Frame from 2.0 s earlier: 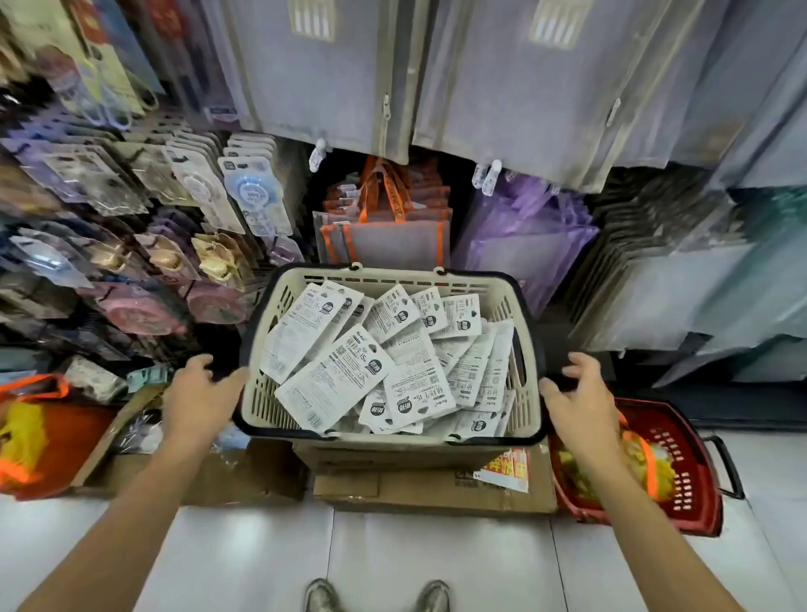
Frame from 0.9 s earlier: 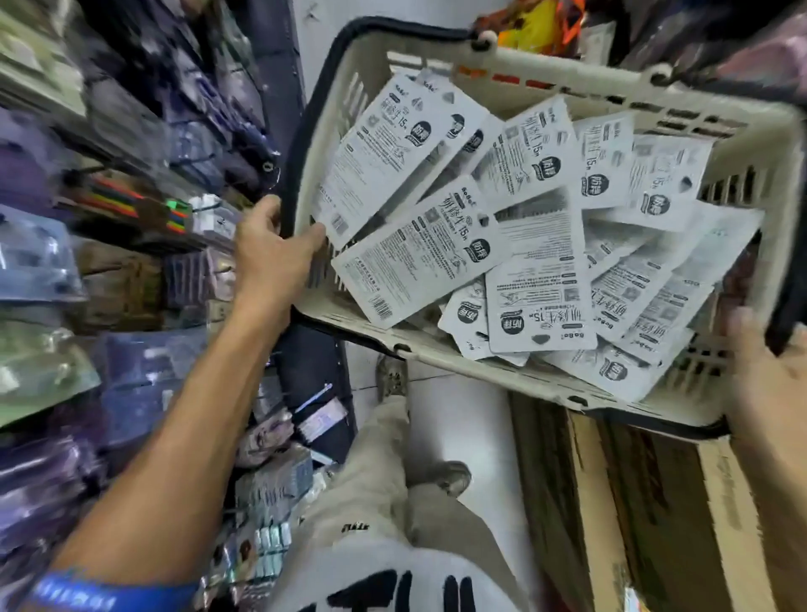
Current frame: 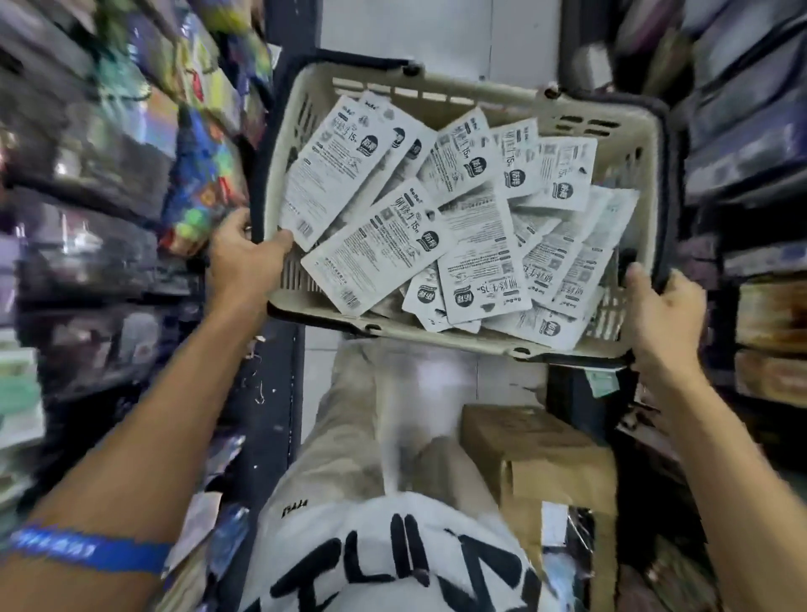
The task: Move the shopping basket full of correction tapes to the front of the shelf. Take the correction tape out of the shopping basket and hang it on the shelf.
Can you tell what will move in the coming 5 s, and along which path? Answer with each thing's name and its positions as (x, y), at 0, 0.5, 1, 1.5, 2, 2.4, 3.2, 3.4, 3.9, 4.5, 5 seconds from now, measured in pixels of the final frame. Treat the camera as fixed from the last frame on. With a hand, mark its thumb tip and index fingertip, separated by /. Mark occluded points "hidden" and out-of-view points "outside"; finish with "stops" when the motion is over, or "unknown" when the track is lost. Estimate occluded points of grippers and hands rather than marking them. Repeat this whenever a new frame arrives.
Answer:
beige shopping basket with black rim: (464, 212) outside outside outside outside outside outside outside outside outside outside
left hand: (291, 232)/(277, 218) outside outside outside outside outside outside outside outside outside outside
right hand: (635, 267)/(624, 288) outside outside outside outside outside outside outside outside outside outside

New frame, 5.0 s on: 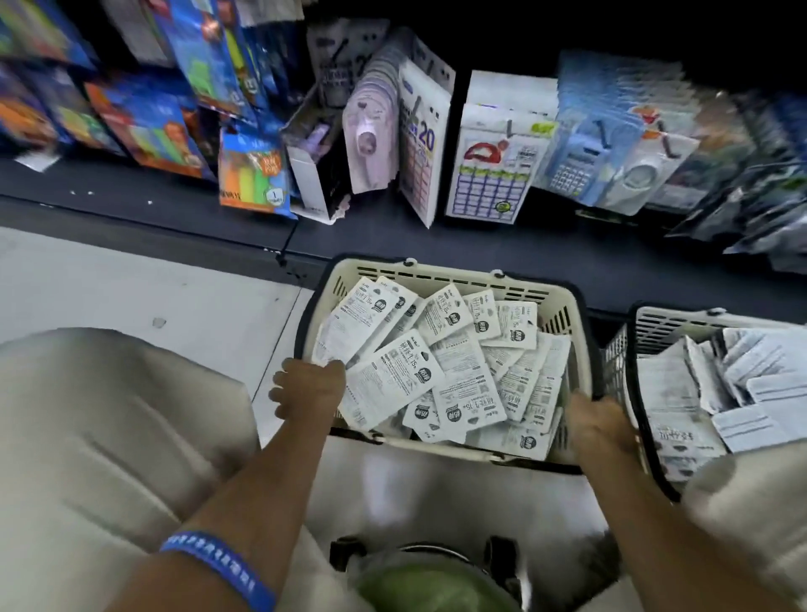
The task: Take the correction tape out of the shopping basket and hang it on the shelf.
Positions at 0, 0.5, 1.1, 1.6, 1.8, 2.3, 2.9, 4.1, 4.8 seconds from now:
white correction tape pack: hidden hidden hidden hidden (395, 234) (302, 107) outside outside hidden
white correction tape pack: hidden hidden hidden hidden (372, 252) (296, 105) outside outside outside
left hand: (329, 368)/(293, 373) (352, 360)/(334, 327) (389, 322)/(385, 290) (395, 330)/(387, 262) (401, 287)/(378, 199) (266, 84)/(283, 34) outside outside outside
right hand: (580, 393)/(594, 405) (447, 346)/(453, 317) (381, 306)/(389, 317) (401, 282)/(398, 302) (407, 215)/(408, 243) (269, 93)/(330, 66) outside outside outside

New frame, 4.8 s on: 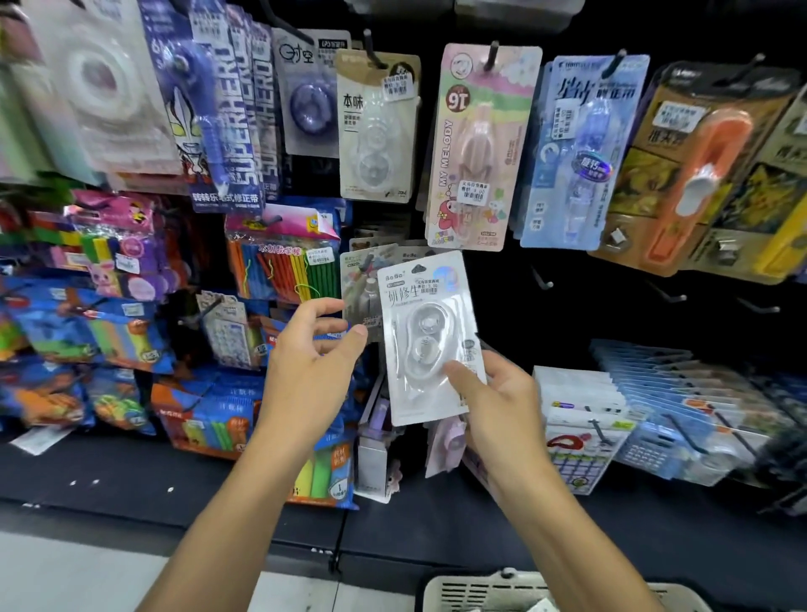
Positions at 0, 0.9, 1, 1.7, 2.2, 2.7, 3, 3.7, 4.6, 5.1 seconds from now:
beige shopping basket with black rim: (530, 596) outside outside outside stops
white correction tape pack: hidden hidden hidden hidden hidden hidden hidden (388, 608) (425, 605) outside
white correction tape pack: hidden hidden hidden hidden outside outside outside (344, 586) (347, 573) hidden
left hand: (359, 322)/(348, 302) outside outside outside outside outside (369, 607)/(344, 576) outside/(332, 595) (343, 597)/(346, 580) outside
right hand: (444, 366)/(434, 365) outside outside outside outside (435, 611)/outside outside/(495, 604) outside/(371, 576) (428, 556)/(420, 539) outside

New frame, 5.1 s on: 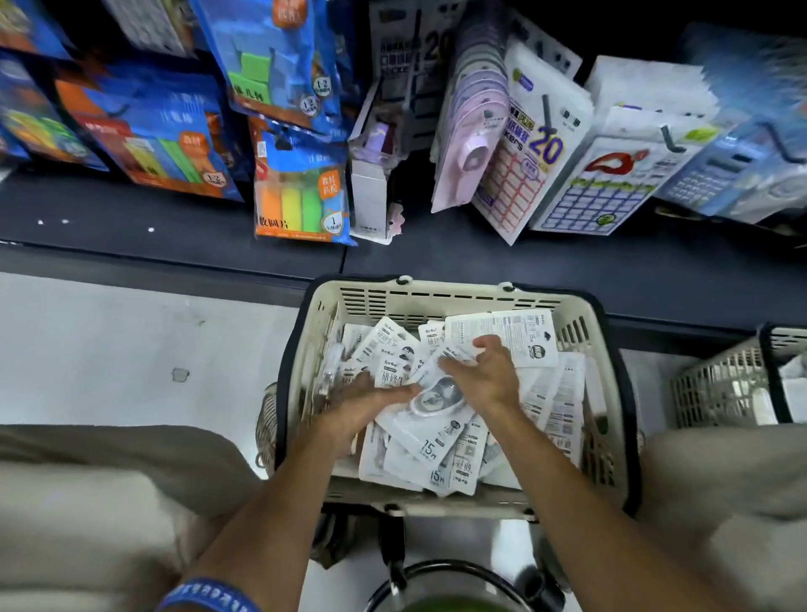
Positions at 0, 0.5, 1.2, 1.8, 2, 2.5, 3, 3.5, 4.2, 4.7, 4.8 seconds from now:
white correction tape pack: (435, 401) (451, 393) (460, 384) (540, 56) outside outside outside hidden hidden hidden hidden
white correction tape pack: (406, 429) (407, 420) (409, 416) outside outside outside outside outside outside hidden hidden
left hand: (426, 379)/(379, 366) (440, 390)/(379, 363) (439, 391)/(384, 362) outside outside unknown
right hand: (441, 356)/(475, 345) (449, 394)/(479, 395) (451, 377)/(458, 380) (527, 93)/(544, 45) outside outside outside outside outside outside outside

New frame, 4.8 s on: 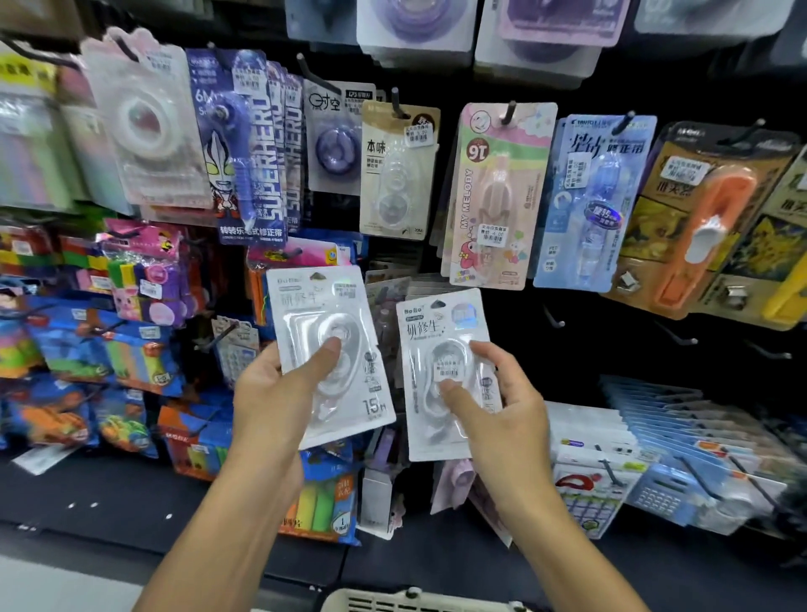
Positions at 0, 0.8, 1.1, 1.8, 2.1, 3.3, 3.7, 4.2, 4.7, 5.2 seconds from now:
white correction tape pack: (330, 356) (423, 376) (451, 382) (435, 349) stops
left hand: (338, 341)/(331, 326) (403, 364)/(396, 348) (381, 385)/(359, 311) (390, 427)/(374, 369) outside outside outside outside outside outside
right hand: (444, 378)/(468, 342) (423, 378)/(465, 322) (456, 378)/(468, 352) (459, 425)/(466, 393) outside outside outside outside outside outside

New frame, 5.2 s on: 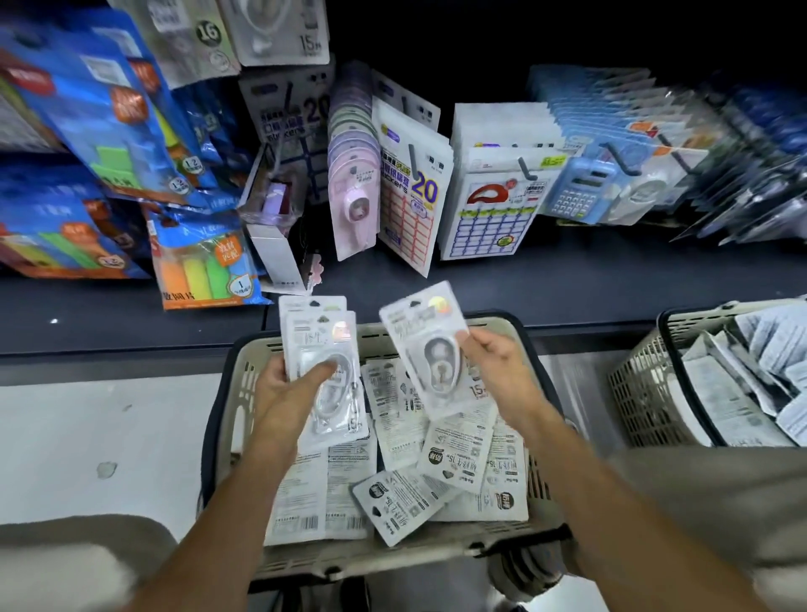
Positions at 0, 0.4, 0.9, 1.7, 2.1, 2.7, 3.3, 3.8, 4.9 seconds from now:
white correction tape pack: hidden hidden hidden (451, 349) (405, 256) outside outside outside hidden
white correction tape pack: hidden hidden (373, 448) (333, 405) (262, 273) outside outside outside outside
bunch of white correction tape packs: (324, 375) (351, 416) (351, 422) (350, 367) (246, 187) outside outside outside outside
left hand: (342, 366)/(323, 352) (358, 373)/(363, 376) (388, 413)/(372, 391) (324, 368)/(346, 375) (290, 249)/(266, 215) outside outside outside outside
right hand: (455, 339)/(439, 341) (393, 388)/(402, 391) (389, 416)/(387, 403) (475, 334)/(464, 329) (439, 247)/(425, 249) outside outside outside outside

